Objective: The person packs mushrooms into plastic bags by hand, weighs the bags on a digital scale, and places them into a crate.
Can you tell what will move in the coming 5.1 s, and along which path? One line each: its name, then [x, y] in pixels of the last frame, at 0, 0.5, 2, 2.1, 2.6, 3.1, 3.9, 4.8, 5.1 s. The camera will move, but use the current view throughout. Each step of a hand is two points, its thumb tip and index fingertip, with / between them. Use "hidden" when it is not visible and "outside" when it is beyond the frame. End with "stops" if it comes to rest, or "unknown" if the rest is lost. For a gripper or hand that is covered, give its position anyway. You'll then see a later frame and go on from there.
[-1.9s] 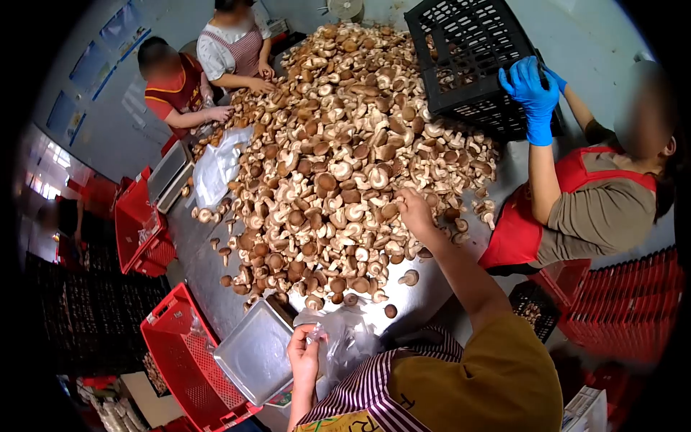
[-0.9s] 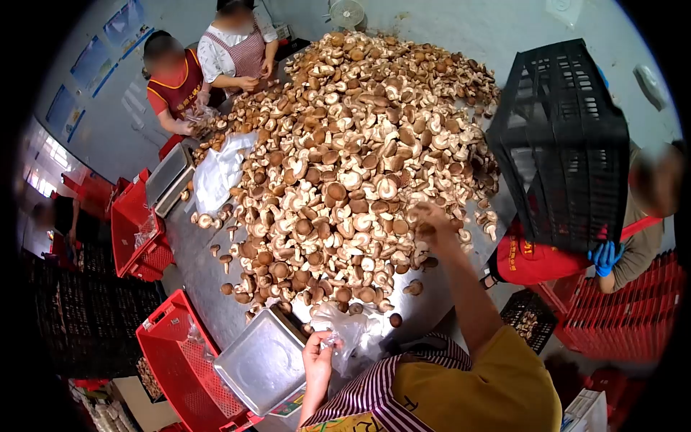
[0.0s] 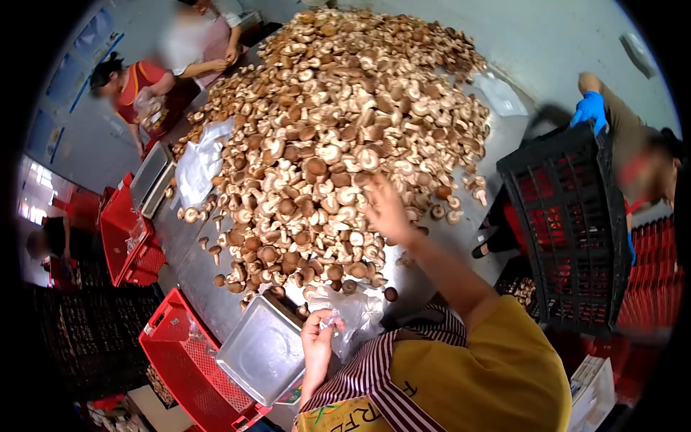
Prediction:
clear plastic bag: [351, 319] [359, 334] [334, 350] [335, 346] [351, 337] [365, 317] [391, 326] [389, 323] [382, 323]
small shiitake mushroom: hidden hidden [434, 40] [406, 18] hidden hidden hidden hidden hidden
left hand: [332, 322]/[334, 315] [330, 335]/[332, 330] [306, 348]/[306, 342] [308, 342]/[307, 334] [315, 345]/[318, 342] [324, 345]/[324, 343] [352, 326]/[361, 327] [350, 324]/[360, 327] [341, 327]/[351, 330]
right hand: [368, 205]/[370, 182] [393, 244]/[388, 227] [462, 85]/[455, 81] [393, 175]/[386, 159] [379, 298]/[369, 290] [394, 270]/[386, 262] [365, 223]/[361, 203] [361, 122]/[361, 109] [345, 106]/[341, 99]

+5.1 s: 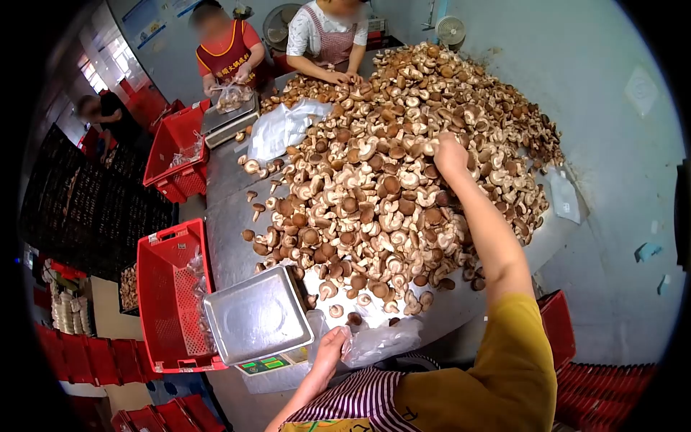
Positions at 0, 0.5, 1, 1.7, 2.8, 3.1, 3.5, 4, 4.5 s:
clear plastic bag: [382, 342] [384, 339] [384, 332] [379, 325] [413, 355] [422, 338] [417, 341] stops
brown-capped shiitake mushroom: [441, 140] [449, 154] [472, 115] hidden hidden hidden hidden hidden hidden
left hand: [345, 329]/[352, 336] [349, 323]/[356, 330] [347, 319]/[354, 323] [346, 307]/[352, 314] [376, 344]/[388, 343] [384, 332]/[396, 331] [379, 335]/[389, 336] [374, 335]/[388, 333] [372, 331]/[387, 328]
right hand: [441, 147]/[439, 139] [454, 161]/[441, 163] [462, 143]/[472, 127] [518, 96]/[520, 98] [459, 339]/[449, 335] [464, 319]/[454, 317] [460, 320]/[448, 318] [464, 328]/[450, 324] [463, 328]/[449, 326]

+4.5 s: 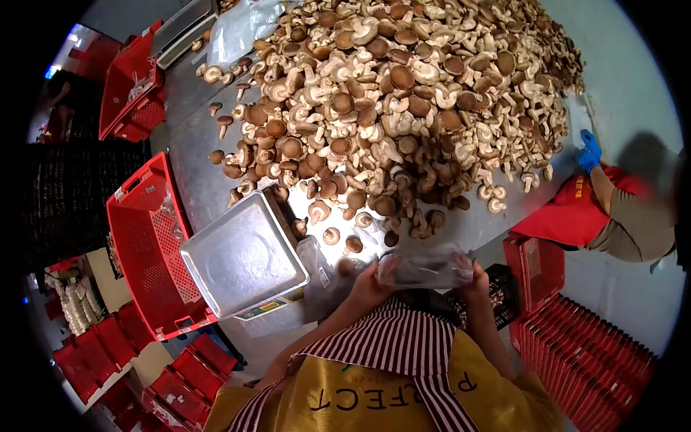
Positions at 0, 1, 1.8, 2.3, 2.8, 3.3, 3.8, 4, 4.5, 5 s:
clear plastic bag: [424, 269] [406, 285] [429, 273] [419, 216] [412, 202] [398, 204] [403, 217] [407, 227] [401, 235] [407, 256]
left hand: [376, 260]/[393, 257] [387, 277]/[395, 277] [368, 261]/[383, 260] [364, 193]/[378, 187] [366, 180]/[378, 180] [369, 168]/[377, 169] [360, 208]/[370, 202] [356, 224]/[367, 216] [348, 208]/[361, 221] [346, 232]/[376, 231]
right hand: [476, 257]/[460, 253] [418, 260]/[425, 250] [488, 257]/[476, 253] [485, 172]/[463, 173] [458, 164]/[444, 176] [408, 173]/[414, 161] [453, 201]/[444, 203] [466, 210]/[455, 209] [452, 241]/[448, 242] [404, 279]/[406, 271]

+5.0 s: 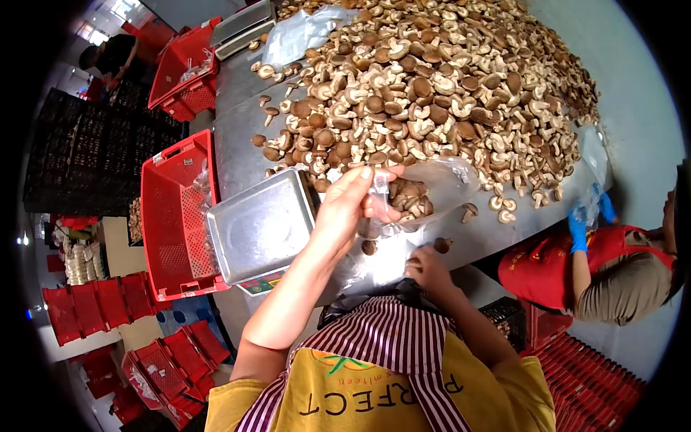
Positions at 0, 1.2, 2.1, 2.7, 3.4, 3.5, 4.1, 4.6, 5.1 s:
clear plastic bag: [412, 199] [216, 251] [196, 278] [216, 259] [182, 275] [175, 273] [235, 252] [208, 259] [214, 252]
left hand: [366, 168]/[389, 177] [180, 265]/[188, 256] [195, 275]/[189, 266] [191, 268]/[192, 267] [158, 268]/[164, 268] [151, 275]/[159, 275] [213, 242]/[216, 241] [186, 240]/[193, 245] [200, 240]/[207, 223]
right hand: [412, 268]/[415, 260] [240, 216]/[237, 208] [189, 258]/[184, 251] [221, 245]/[225, 226] [197, 229]/[201, 236] [193, 242]/[198, 244] [236, 237]/[240, 236] [208, 233]/[207, 235] [208, 268]/[210, 266]

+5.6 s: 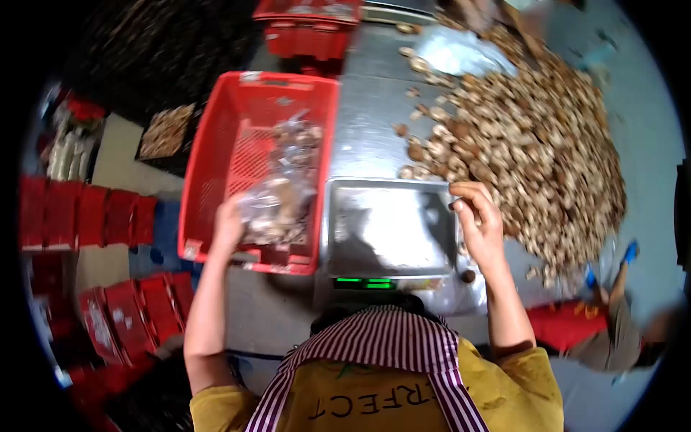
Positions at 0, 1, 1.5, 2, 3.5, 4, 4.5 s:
clear plastic bag: [273, 205] [267, 222] [256, 227] stops
clear plastic bag: hidden [473, 288] [483, 278] [517, 276] [499, 283] [511, 278] [504, 283]
left hand: [247, 205]/[255, 198] [290, 203]/[294, 195] [472, 299]/[477, 292] [458, 299]/[465, 291] [488, 275]/[493, 274] [506, 272]/[511, 268] [508, 264]/[513, 261]
right hand: [460, 204]/[456, 194] [488, 284]/[492, 282] [499, 272]/[501, 273] [543, 263]/[540, 267] [548, 265]/[553, 258] [542, 226]/[555, 210] [553, 247]/[555, 239]

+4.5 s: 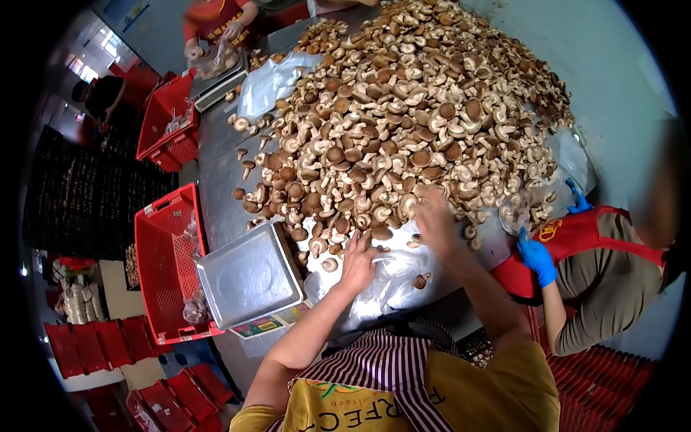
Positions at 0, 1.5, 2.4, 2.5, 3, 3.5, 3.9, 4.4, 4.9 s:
clear plastic bag: [387, 281] [409, 321] [423, 309] [415, 300] [400, 252] [391, 233] [390, 232] [378, 241] [373, 258]
left hand: [373, 261]/[379, 254] [363, 299]/[378, 302] [393, 285]/[405, 282] [378, 276]/[390, 271] [366, 217]/[374, 223] [350, 194]/[368, 204] [352, 186]/[368, 201] [362, 212]/[368, 216] [341, 250]/[350, 249]
right hand: [417, 214]/[414, 203] [468, 321]/[460, 313] [465, 309]/[455, 302] [456, 303]/[446, 299] [440, 238]/[434, 234] [433, 204]/[419, 207] [426, 195]/[415, 202] [394, 219]/[395, 210] [404, 245]/[395, 240]

